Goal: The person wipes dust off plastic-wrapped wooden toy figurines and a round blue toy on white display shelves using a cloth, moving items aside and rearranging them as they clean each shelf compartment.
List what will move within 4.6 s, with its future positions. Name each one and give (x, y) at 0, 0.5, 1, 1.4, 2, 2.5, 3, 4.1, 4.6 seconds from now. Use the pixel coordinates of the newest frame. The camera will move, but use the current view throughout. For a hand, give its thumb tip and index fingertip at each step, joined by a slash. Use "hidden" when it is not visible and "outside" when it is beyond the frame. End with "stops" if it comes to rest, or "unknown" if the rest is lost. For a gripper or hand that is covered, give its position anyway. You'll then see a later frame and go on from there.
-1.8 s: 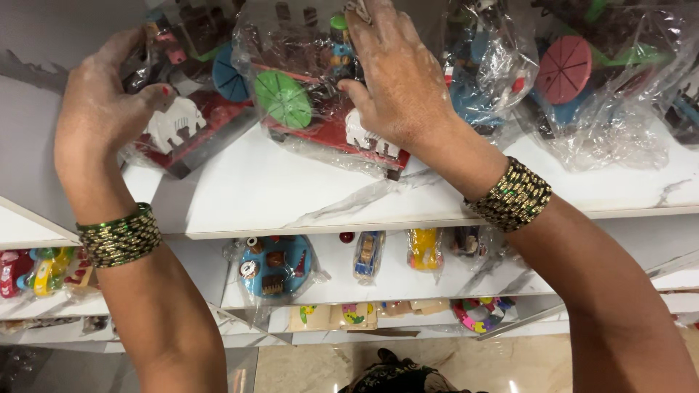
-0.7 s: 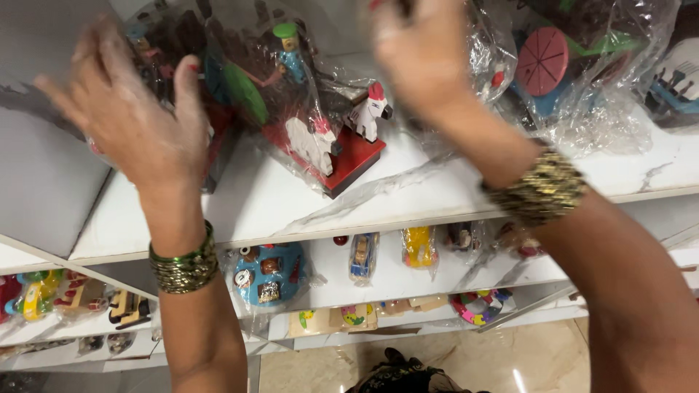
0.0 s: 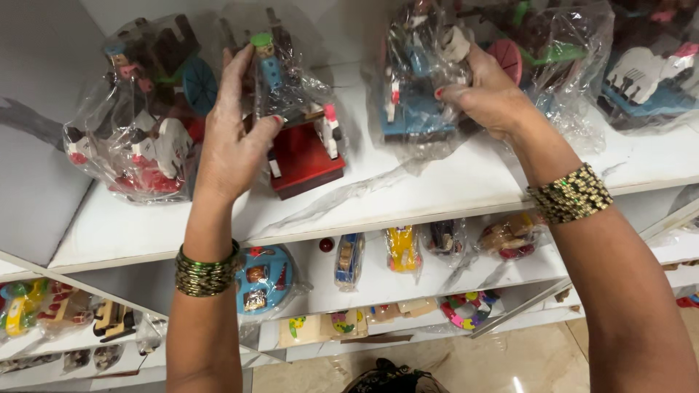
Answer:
crumpled beige cloth: (455, 52) (437, 77) (577, 15) (541, 31) (687, 39) (660, 138) outside (525, 156) (554, 136)
wrapped blue bullock cart with pink-capped driver: (421, 85) (391, 108) (408, 93) (416, 93) (409, 87) (409, 85) (406, 85) (399, 92) (399, 92)
wrapped blue bullock cart with green driver: (541, 66) (541, 66) (530, 73) (511, 85) (513, 86) (513, 86) (513, 86) (512, 81) (516, 72)
left hand: (273, 120)/(246, 43) (262, 115)/(251, 43) (430, 166)/(425, 99) (435, 157)/(442, 91) (440, 160)/(438, 92) (440, 163)/(438, 93) (441, 161)/(439, 93) (503, 185)/(504, 148) unknown
right hand: (439, 95)/(438, 40) (427, 110)/(439, 57) (518, 71)/outside (498, 80)/(571, 13) outside (679, 154)/(667, 146) outside (518, 162)/(522, 137) (535, 124)/(549, 126)

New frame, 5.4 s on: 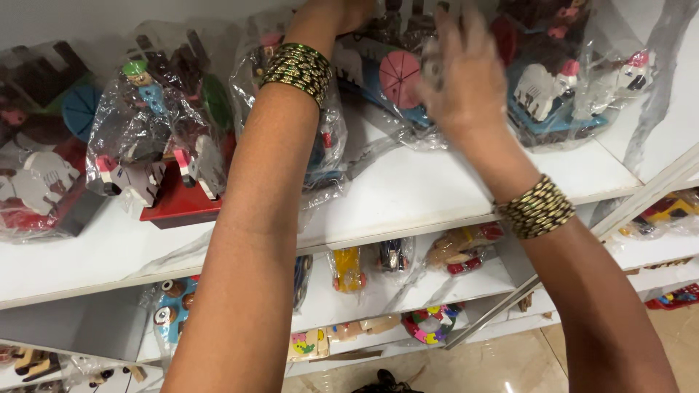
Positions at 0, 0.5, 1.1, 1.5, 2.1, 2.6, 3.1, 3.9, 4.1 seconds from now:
crumpled beige cloth: (433, 68) (454, 35) (490, 47) (511, 54) (365, 97) (300, 155) (276, 280) (275, 141) (284, 183)
wrapped red bullock cart with green wheels: (164, 133) (164, 133) (164, 133) (164, 133) (164, 133) (164, 133) (191, 144) (199, 142) (201, 140)
wrapped blue bullock cart with pink-capped driver: (295, 115) (295, 115) (295, 115) (295, 115) (295, 115) (295, 115) (295, 115) (270, 105) (267, 119)
wrapped blue bullock cart with green driver: (410, 74) (405, 61) (426, 101) (434, 99) stops
left hand: (403, 33)/(382, 26) (403, 31)/(382, 20) (509, 70)/(485, 18) (454, 92)/(401, 30) (215, 219)/(183, 145) (158, 200)/(65, 164) (197, 212)/(150, 177) (183, 197)/(175, 185) (185, 199)/(177, 185)
right hand: (417, 73)/(442, 3) (460, 49)/(466, 7) (449, 51)/(457, 28) (514, 25)/(522, 30) (359, 97)/(337, 51) (293, 133)/(263, 106) (277, 278)/(252, 253) (292, 194)/(248, 143) (297, 196)/(272, 154)

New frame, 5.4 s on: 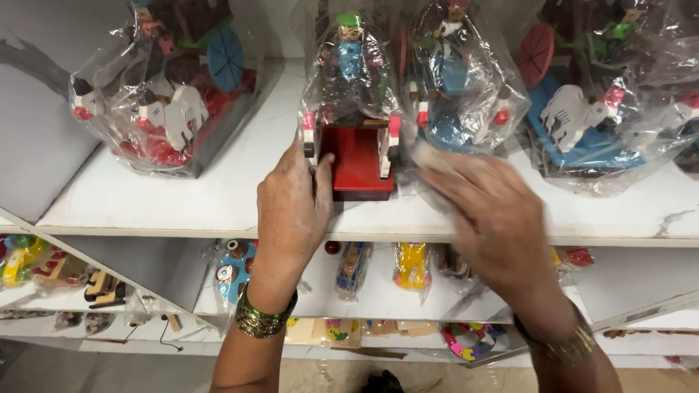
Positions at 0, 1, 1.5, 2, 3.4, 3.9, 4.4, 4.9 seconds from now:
crumpled beige cloth: (431, 164) (660, 176) (483, 146) (499, 209) (405, 259) (368, 303) (357, 272) (371, 275)
wrapped red bullock cart with green wheels: (352, 109) (351, 103) (352, 91) (352, 91) hidden hidden hidden hidden
left hand: (327, 157)/(316, 132) (317, 183)/(298, 144) (270, 157)/(236, 118) (240, 200)/(166, 174) unknown
right hand: (452, 198)/(426, 168) (698, 162)/(697, 144) (478, 135)/(473, 111) (474, 242)/(497, 191) (408, 272)/(399, 253) (378, 311)/(368, 294) (376, 284)/(366, 270) (376, 282)/(369, 269)

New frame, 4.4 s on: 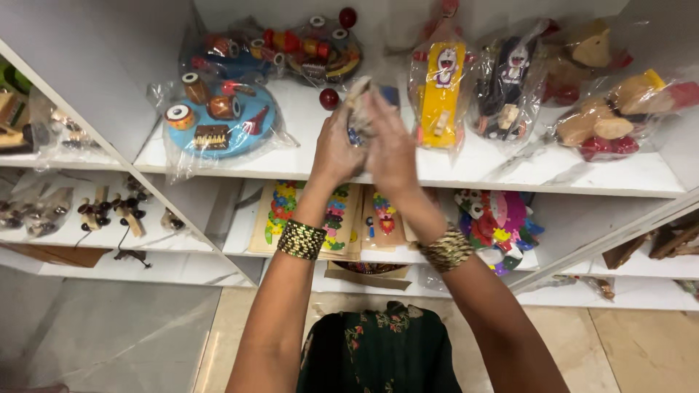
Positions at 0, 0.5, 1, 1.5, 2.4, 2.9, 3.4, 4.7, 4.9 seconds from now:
crumpled beige cloth: (362, 100) (378, 130) (374, 93) (370, 134) (370, 155) (376, 155) (378, 142) (445, 157) (582, 160)
left hand: (376, 136)/(353, 90) (368, 134)/(352, 87) (366, 132)/(351, 95) (353, 112)/(347, 92) (356, 113)/(353, 103) (355, 114)/(353, 104) (354, 111)/(353, 106) (353, 113)/(347, 100) (354, 113)/(349, 107)
right hand: (388, 121)/(375, 96) (385, 139)/(376, 123) (384, 112)/(376, 91) (380, 149)/(372, 136) (375, 179)/(377, 168) (386, 176)/(375, 171) (387, 154)/(377, 133) (452, 180)/(451, 164) (570, 177)/(582, 162)

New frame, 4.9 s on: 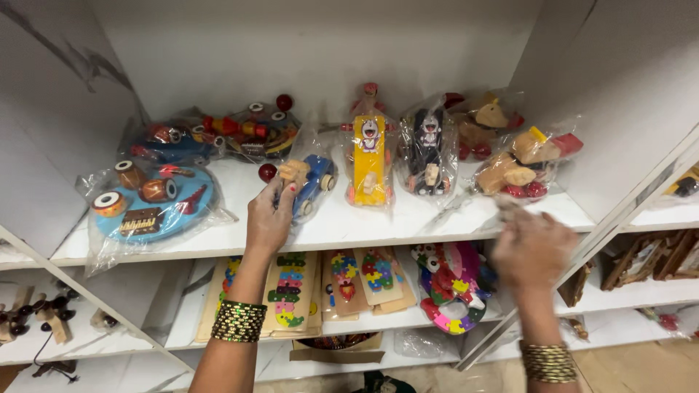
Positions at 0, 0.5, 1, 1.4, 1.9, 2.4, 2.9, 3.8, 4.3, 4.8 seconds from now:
crumpled beige cloth: (508, 207) (364, 222) (405, 217) (375, 208) (392, 219) (393, 226) (379, 218) (334, 157) (391, 209) (397, 207)
wrapped blue wooden toy car: (306, 181) (310, 180) (334, 180) (324, 178) (323, 181) (323, 183) (328, 174) stops
left hand: (293, 186)/(289, 180) (295, 184)/(290, 176) (344, 202)/(321, 180) (346, 205)/(308, 166) (345, 209)/(302, 167) (345, 209)/(301, 167) (361, 200)/(315, 162) (340, 196)/(327, 164) (343, 194)/(322, 159) (344, 200)/(319, 162)
right hand: (502, 224)/(508, 209) (370, 247)/(371, 225) (420, 225)/(417, 224) (374, 242)/(375, 207) (403, 240)/(395, 217) (400, 242)/(395, 226) (378, 254)/(386, 219) (354, 178)/(344, 150) (400, 223)/(393, 206) (403, 226)/(397, 217)

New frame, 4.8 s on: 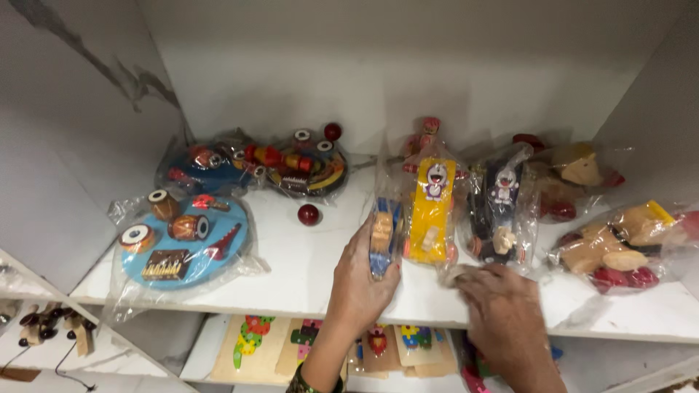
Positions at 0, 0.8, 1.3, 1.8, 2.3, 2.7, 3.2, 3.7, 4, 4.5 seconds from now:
crumpled beige cloth: (457, 276) (541, 298) (506, 298) (403, 289) (482, 296) (391, 193) (414, 195) (398, 261) (399, 266) (408, 281)
left hand: (395, 265)/(369, 215) (392, 272)/(368, 221) (388, 265)/(364, 216) (391, 259)/(363, 216) (389, 262)/(370, 215) (386, 259)/(368, 210) (384, 260)/(365, 212) (380, 269)/(360, 218) (381, 257)/(358, 213) (382, 262)/(360, 221)
right hand: (463, 302)/(455, 288) (526, 302)/(535, 301) (507, 316)/(501, 314) (406, 331)/(410, 300) (500, 295)/(498, 282) (408, 221)/(398, 211) (419, 203)/(415, 183) (403, 280)/(399, 264) (401, 304)/(396, 281) (405, 334)/(416, 296)

